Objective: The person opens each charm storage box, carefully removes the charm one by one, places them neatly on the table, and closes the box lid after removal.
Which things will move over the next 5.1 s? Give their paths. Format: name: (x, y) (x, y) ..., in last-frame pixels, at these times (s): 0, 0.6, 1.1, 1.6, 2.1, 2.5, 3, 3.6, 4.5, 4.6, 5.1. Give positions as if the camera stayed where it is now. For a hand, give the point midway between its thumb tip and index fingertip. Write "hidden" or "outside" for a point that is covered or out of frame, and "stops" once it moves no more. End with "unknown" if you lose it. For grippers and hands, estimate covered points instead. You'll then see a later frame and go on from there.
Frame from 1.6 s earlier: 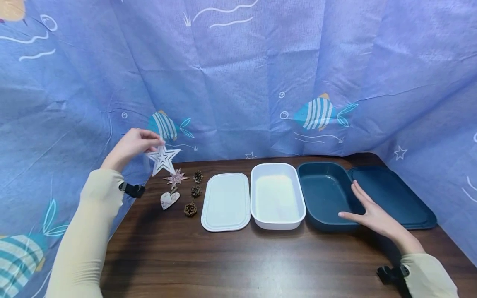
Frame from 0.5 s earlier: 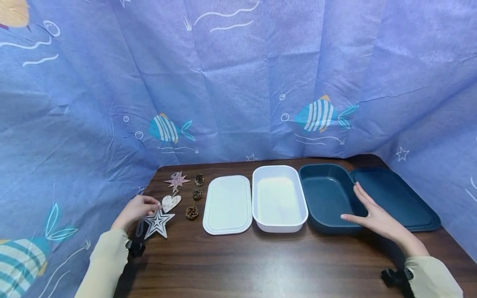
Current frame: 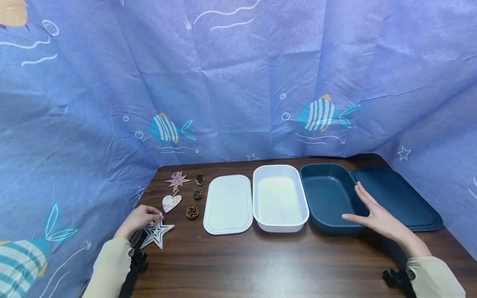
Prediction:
left hand: (160, 219) (161, 221) (162, 220) (161, 220) (161, 221) (161, 221) (161, 217) (164, 203) (183, 198) (186, 199) (198, 203)

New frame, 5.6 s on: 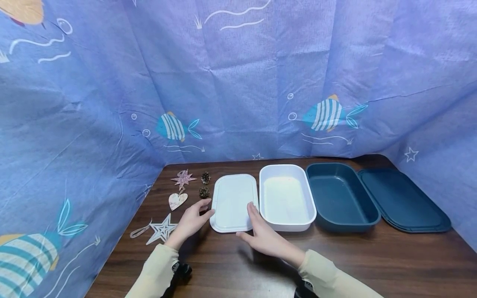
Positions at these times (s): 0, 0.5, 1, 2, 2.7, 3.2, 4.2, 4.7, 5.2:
white box lid: (235, 203) (235, 203) (235, 202) (235, 201) (234, 199) (225, 189) (249, 183) (257, 182) (266, 178)
left hand: (211, 206) (216, 209) (218, 211) (213, 205) (211, 204) (199, 195) (215, 186) (222, 181) (230, 177)

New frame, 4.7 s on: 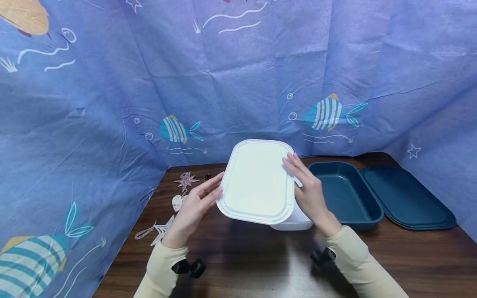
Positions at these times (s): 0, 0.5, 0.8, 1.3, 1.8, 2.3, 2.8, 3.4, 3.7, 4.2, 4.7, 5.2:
white box lid: (258, 181) (266, 178) (270, 179) (278, 175) (287, 149) (281, 138) (282, 161) (286, 181) (288, 186) (289, 191) (286, 191) (271, 193)
white storage box: (298, 218) (298, 218) (298, 218) (298, 218) (298, 218) (298, 218) (298, 218) (298, 218) (298, 218) (298, 218) (288, 224) (273, 226)
left hand: (222, 181) (230, 177) (233, 173) (235, 170) (245, 162) (249, 148) (255, 159) (262, 179) (265, 186) (266, 191) (262, 191) (249, 192)
right hand: (285, 170) (295, 166) (298, 168) (301, 166) (310, 155) (316, 148) (310, 160) (310, 179) (311, 185) (310, 189) (307, 190) (293, 192)

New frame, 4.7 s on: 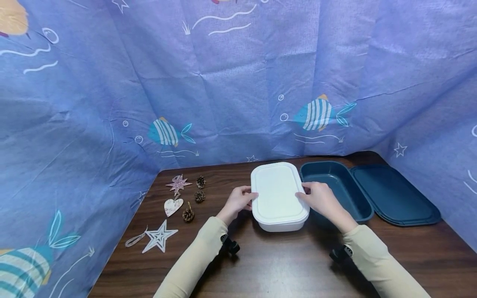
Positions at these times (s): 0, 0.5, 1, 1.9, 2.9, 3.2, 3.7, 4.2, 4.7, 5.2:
white box lid: (279, 192) (264, 194) (265, 194) (263, 194) (242, 188) (238, 188) stops
white storage box: (282, 227) (265, 229) (267, 227) (268, 228) (244, 218) stops
left hand: (256, 192) (243, 194) (242, 193) (249, 184) (232, 180) (227, 180) (223, 180) (231, 168) (280, 143) (359, 150)
right hand: (300, 190) (286, 192) (285, 193) (276, 187) (254, 183) unknown

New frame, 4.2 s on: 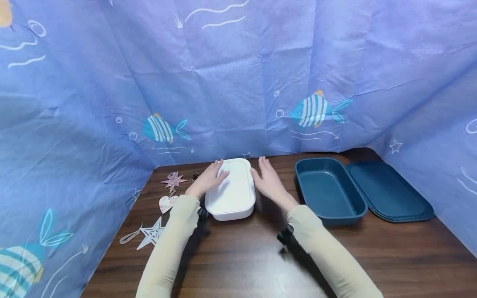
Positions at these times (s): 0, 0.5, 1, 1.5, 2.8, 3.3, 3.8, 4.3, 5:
dark teal box lid: (389, 191) (389, 191) (389, 191) (389, 191) (385, 188) (370, 185) (352, 180) (356, 181) (375, 163)
left hand: (226, 166) (275, 140) (353, 148) (408, 193) (393, 217) (382, 214) (364, 208) (366, 208) (383, 194)
right hand: (257, 163) (330, 129) (407, 134) (413, 167) (421, 197) (402, 188) (384, 181) (390, 181) unknown

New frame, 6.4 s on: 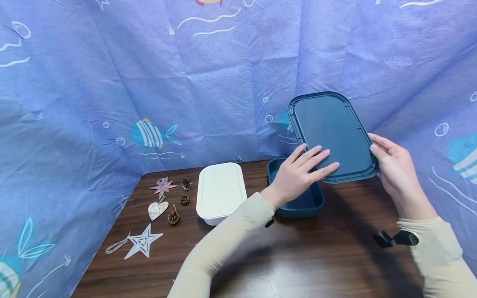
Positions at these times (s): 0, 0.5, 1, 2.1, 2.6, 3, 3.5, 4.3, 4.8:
dark teal box lid: (332, 137) (324, 137) (327, 138) (337, 155) (338, 149) (331, 117) (308, 116) (298, 149) (297, 163)
left hand: (331, 165) (320, 163) (318, 163) (303, 165) (292, 149) (277, 139) (268, 119) (270, 131) (272, 150)
right hand: (371, 138) (363, 135) (361, 137) (352, 140) (343, 141) (342, 137) (342, 120) (327, 136) (320, 152)

